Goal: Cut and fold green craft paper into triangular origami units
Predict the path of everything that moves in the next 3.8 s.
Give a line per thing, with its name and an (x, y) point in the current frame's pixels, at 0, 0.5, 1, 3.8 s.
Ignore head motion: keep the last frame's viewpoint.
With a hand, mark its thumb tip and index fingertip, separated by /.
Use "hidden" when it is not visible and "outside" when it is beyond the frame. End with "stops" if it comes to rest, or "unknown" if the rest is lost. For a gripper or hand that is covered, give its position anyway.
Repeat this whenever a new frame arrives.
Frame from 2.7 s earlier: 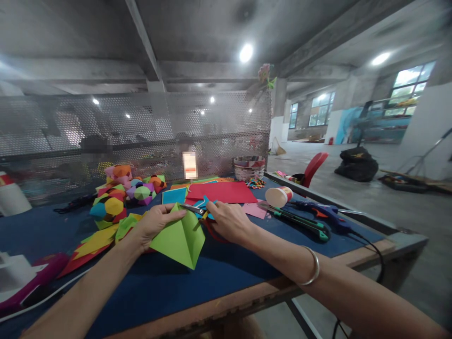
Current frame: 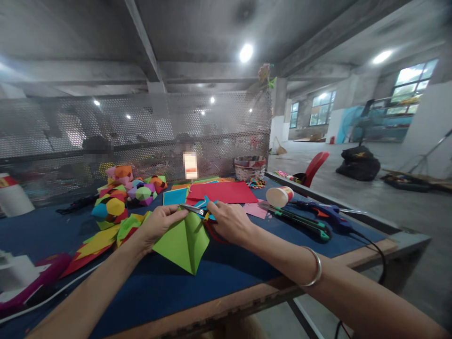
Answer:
green craft paper sheet: hidden (184, 242) hidden (193, 240)
scissors with red and yellow handles: (210, 221) (210, 221) (210, 223) (248, 211)
right hand: (211, 219)/(208, 211) (210, 218)/(208, 211) (210, 220)/(207, 211) (206, 239)/(197, 243)

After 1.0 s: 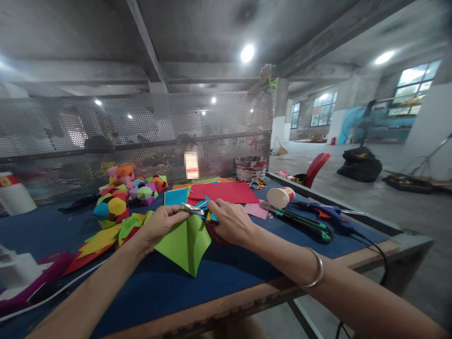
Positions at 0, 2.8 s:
scissors with red and yellow handles: (211, 222) (249, 211)
right hand: (211, 220)/(208, 210) (207, 239)/(198, 243)

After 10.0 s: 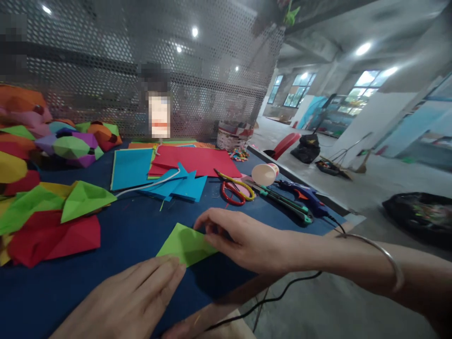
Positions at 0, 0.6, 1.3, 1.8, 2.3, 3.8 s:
green craft paper sheet: (185, 246) (172, 265) (170, 262) (169, 264) (179, 252) (160, 252)
right hand: (207, 235)/(195, 229) (170, 239)/(176, 238) (171, 239)/(178, 237) (174, 238)/(179, 238) (177, 267)/(177, 241) (187, 229)/(183, 239)

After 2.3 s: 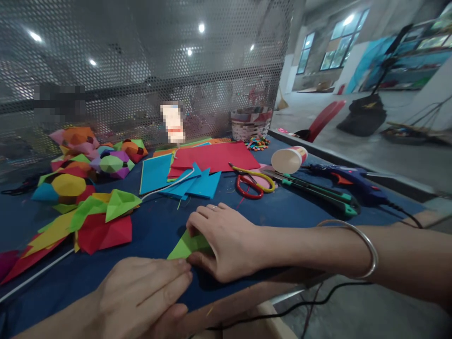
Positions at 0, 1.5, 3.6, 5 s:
green craft paper sheet: (189, 246) (172, 246) (189, 257) (186, 245)
left hand: (175, 295)/(191, 281) (168, 232)/(176, 225) (170, 254)/(168, 251) (176, 237)/(167, 251)
right hand: (191, 260)/(190, 236) (198, 225)/(193, 235) (203, 261)/(206, 235) (195, 232)/(207, 236)

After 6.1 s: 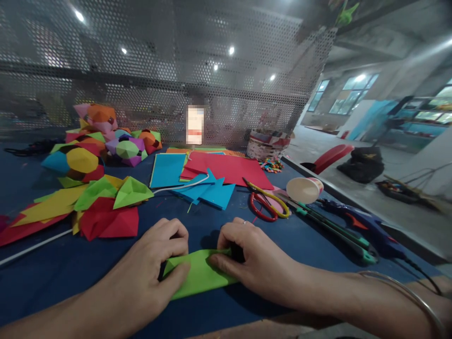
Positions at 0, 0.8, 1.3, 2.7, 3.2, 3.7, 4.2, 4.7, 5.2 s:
green craft paper sheet: (200, 273) (207, 270) (211, 270) (206, 271) (199, 277) (188, 278) (195, 275) (192, 280) (186, 280)
left hand: (189, 256)/(177, 276) (174, 293)/(205, 295) (176, 291)/(203, 296) unknown
right hand: (214, 259)/(225, 261) (213, 257)/(223, 252) (226, 243)/(219, 246) (265, 317)/(236, 293) (262, 276)/(236, 286) (188, 254)/(193, 251) (192, 252)/(192, 247) (195, 252)/(192, 248) (191, 255)/(192, 248)

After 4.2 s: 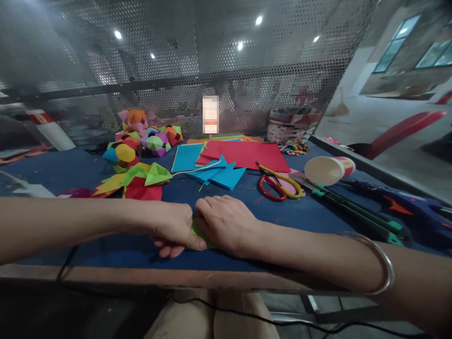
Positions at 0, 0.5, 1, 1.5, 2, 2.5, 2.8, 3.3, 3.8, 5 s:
green craft paper sheet: (199, 234) (196, 236) (192, 236) (193, 234) (201, 232) (209, 181) (195, 190) (191, 201) (184, 198) (182, 207)
scissors with red and yellow handles: (278, 183) (278, 183) (278, 183) (278, 183) (278, 183) (278, 183) (278, 183) (278, 183) (269, 179) hidden
left hand: (207, 247)/(173, 258) (198, 253)/(167, 259) (178, 257)/(139, 261) (179, 244)/(141, 251) (191, 249)/(188, 225) (200, 183)/(213, 167) (209, 179)/(212, 181) (212, 187)/(208, 187) (205, 178)/(199, 180) (206, 189)/(205, 188)
right hand: (199, 219)/(200, 216) (201, 219)/(200, 216) (198, 220)/(200, 216) (199, 218)/(201, 216) (210, 199)/(205, 202) (208, 177)/(216, 190) (214, 162)/(215, 180) (196, 185)/(212, 192) (274, 183)/(271, 178) unknown

